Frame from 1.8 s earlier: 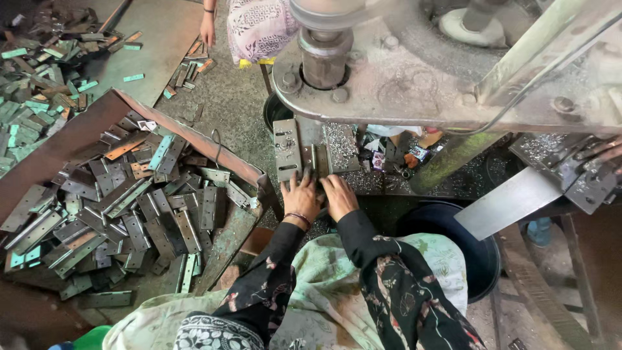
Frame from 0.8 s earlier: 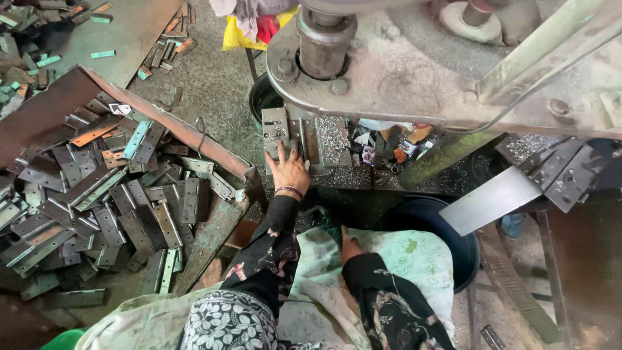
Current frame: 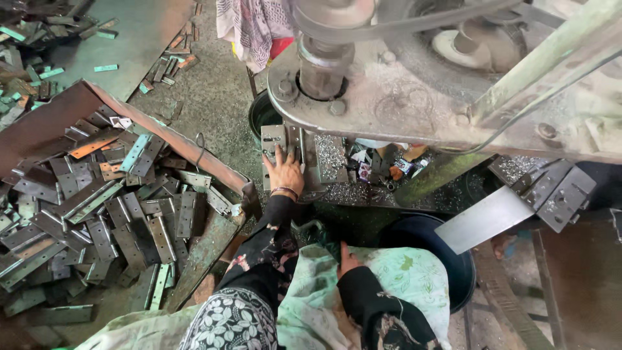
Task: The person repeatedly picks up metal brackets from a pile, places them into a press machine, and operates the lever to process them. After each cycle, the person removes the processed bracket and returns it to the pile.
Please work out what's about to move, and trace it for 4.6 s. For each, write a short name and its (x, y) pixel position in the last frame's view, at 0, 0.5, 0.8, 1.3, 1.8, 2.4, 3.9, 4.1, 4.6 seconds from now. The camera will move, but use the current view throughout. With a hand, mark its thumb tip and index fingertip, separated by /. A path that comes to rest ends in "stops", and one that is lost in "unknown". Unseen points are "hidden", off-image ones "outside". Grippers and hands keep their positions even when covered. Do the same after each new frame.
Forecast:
steel hinge bracket: (300, 145) (290, 142) (284, 142) (284, 142) (284, 142) (284, 142) (284, 142) (284, 142) hidden
steel hinge bracket with rusty face: hidden hidden hidden (171, 218) (184, 217) (257, 193) (288, 176) (288, 173) (289, 162)
press lever with dark wrapped handle: (329, 243) (317, 250) (324, 247) (323, 245) (324, 247) (329, 258) (316, 255) stops
left hand: (300, 167)/(295, 161) (292, 167)/(285, 157) (241, 195)/(231, 183) (195, 227)/(179, 220) (189, 216)/(170, 218) (267, 203)/(255, 187) (285, 208)/(282, 194) (284, 200)/(283, 193) (289, 186)/(284, 187)
right hand: (334, 263)/(341, 235) (319, 265)/(327, 236) (332, 265)/(338, 241) (330, 258)/(336, 237) (330, 261)/(335, 239) (327, 265)/(335, 242) (322, 259)/(328, 241) (325, 268)/(332, 245) (325, 270)/(334, 247)

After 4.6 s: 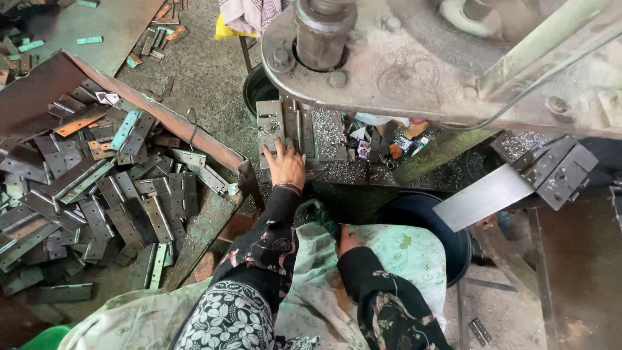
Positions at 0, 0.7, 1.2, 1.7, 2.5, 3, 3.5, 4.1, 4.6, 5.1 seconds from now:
steel hinge bracket with rusty face: (298, 133) (299, 132) (300, 121) (298, 114) (301, 146) (303, 153) (336, 164) (318, 156) (300, 153) (296, 146)
left hand: (299, 158)/(293, 159) (297, 160)/(293, 162) (299, 144)/(297, 142) (295, 132)/(292, 130) (298, 176)/(294, 170) (298, 175)/(299, 161) (304, 163)/(306, 152) (282, 155)/(279, 145) (307, 179)/(296, 167) (291, 173)/(290, 159)
right hand: (335, 241)/(343, 219) (335, 244)/(343, 222) (328, 236)/(340, 212) (334, 242)/(346, 215) (338, 239)/(348, 224) (336, 240)/(347, 220) (340, 175)/(346, 166) (337, 166)/(340, 157) (321, 197)/(323, 173) (325, 237)/(334, 219)

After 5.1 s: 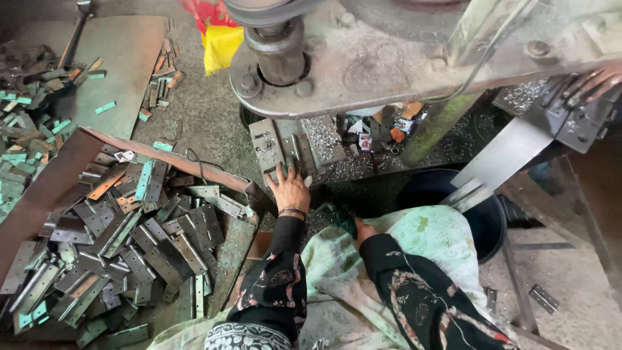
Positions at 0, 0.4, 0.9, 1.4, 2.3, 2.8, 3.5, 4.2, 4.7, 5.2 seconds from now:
steel hinge bracket with rusty face: (297, 156) (298, 154) (299, 154) (295, 143) (296, 135) (296, 130) (295, 127) (290, 121) stops
dark steel hinge bracket: hidden hidden hidden hidden hidden hidden hidden (209, 235) (196, 242) (194, 237)
left hand: (299, 182)/(296, 170) (305, 179)/(298, 168) (306, 177)/(297, 173) (299, 172)/(297, 168) (306, 165)/(300, 160) (299, 156)/(295, 151) (300, 159)/(293, 147) (227, 238)/(209, 245) (210, 248)/(185, 254) (200, 248)/(179, 251)
right hand: (349, 236)/(354, 216) (348, 232)/(357, 221) (349, 233)/(356, 219) (346, 235)/(355, 215) (349, 236)/(358, 216) (352, 235)/(360, 220) (347, 233)/(357, 209) (388, 215)/(374, 209) (381, 214)/(366, 207) (376, 214)/(360, 208)

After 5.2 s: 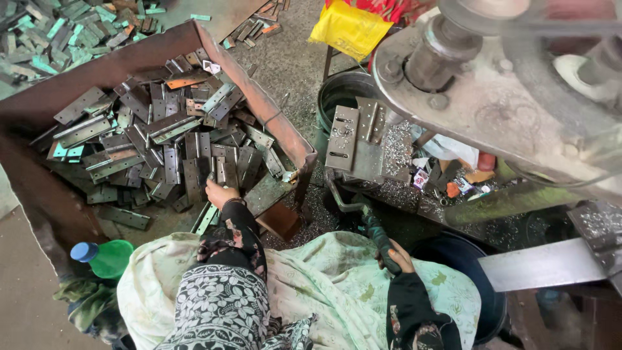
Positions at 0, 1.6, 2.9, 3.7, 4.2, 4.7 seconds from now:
dark steel hinge bracket: (224, 170) hidden (311, 192) (334, 185) (359, 162) (359, 157)
press lever with dark wrapped handle: (380, 240) (369, 233) (375, 239) (378, 245) (379, 247) (374, 245)
right hand: (392, 247)/(377, 234) (373, 240)/(369, 221) (369, 257)/(383, 226) (372, 261)/(385, 228) (374, 259)/(382, 230) (369, 263)/(384, 239)

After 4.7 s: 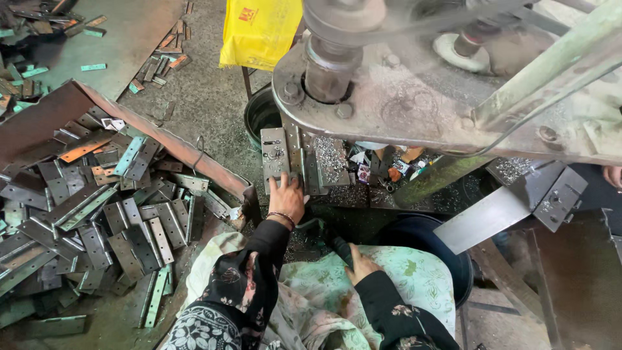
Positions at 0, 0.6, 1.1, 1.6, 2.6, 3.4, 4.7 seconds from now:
dark steel hinge bracket: (302, 172) (304, 170) (302, 168) (300, 155) (301, 144) (301, 135) (302, 171)
left hand: (299, 196)/(296, 190) (304, 194)/(299, 188) (303, 196)/(296, 188) (299, 180)/(294, 177) (300, 164)/(296, 159) (299, 153)/(294, 149) (305, 200)/(296, 184)

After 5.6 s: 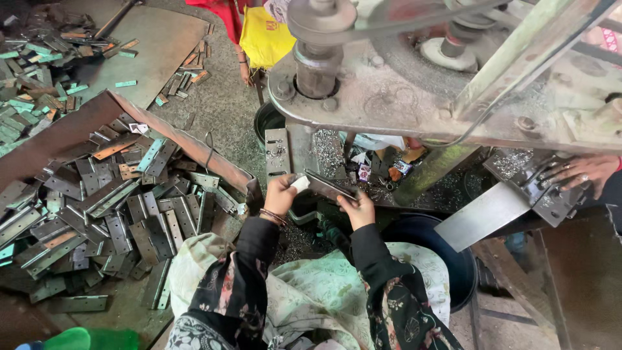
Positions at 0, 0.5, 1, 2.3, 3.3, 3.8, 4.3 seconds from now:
dark steel hinge bracket: (328, 188) (304, 172) (304, 167) (304, 147) (303, 140) (300, 135) (300, 135)
left hand: (297, 187)/(302, 176) (307, 204)/(299, 192) (304, 194)/(299, 187) (305, 168)/(302, 165) (301, 169)/(298, 164) (204, 207)/(192, 196) (174, 281)/(156, 274)
right hand: (337, 195)/(342, 185) (318, 207)/(312, 187) (329, 255)/(339, 232) (333, 254)/(342, 239) (330, 255)/(340, 234) (350, 249)/(347, 232) (358, 246)/(349, 233)

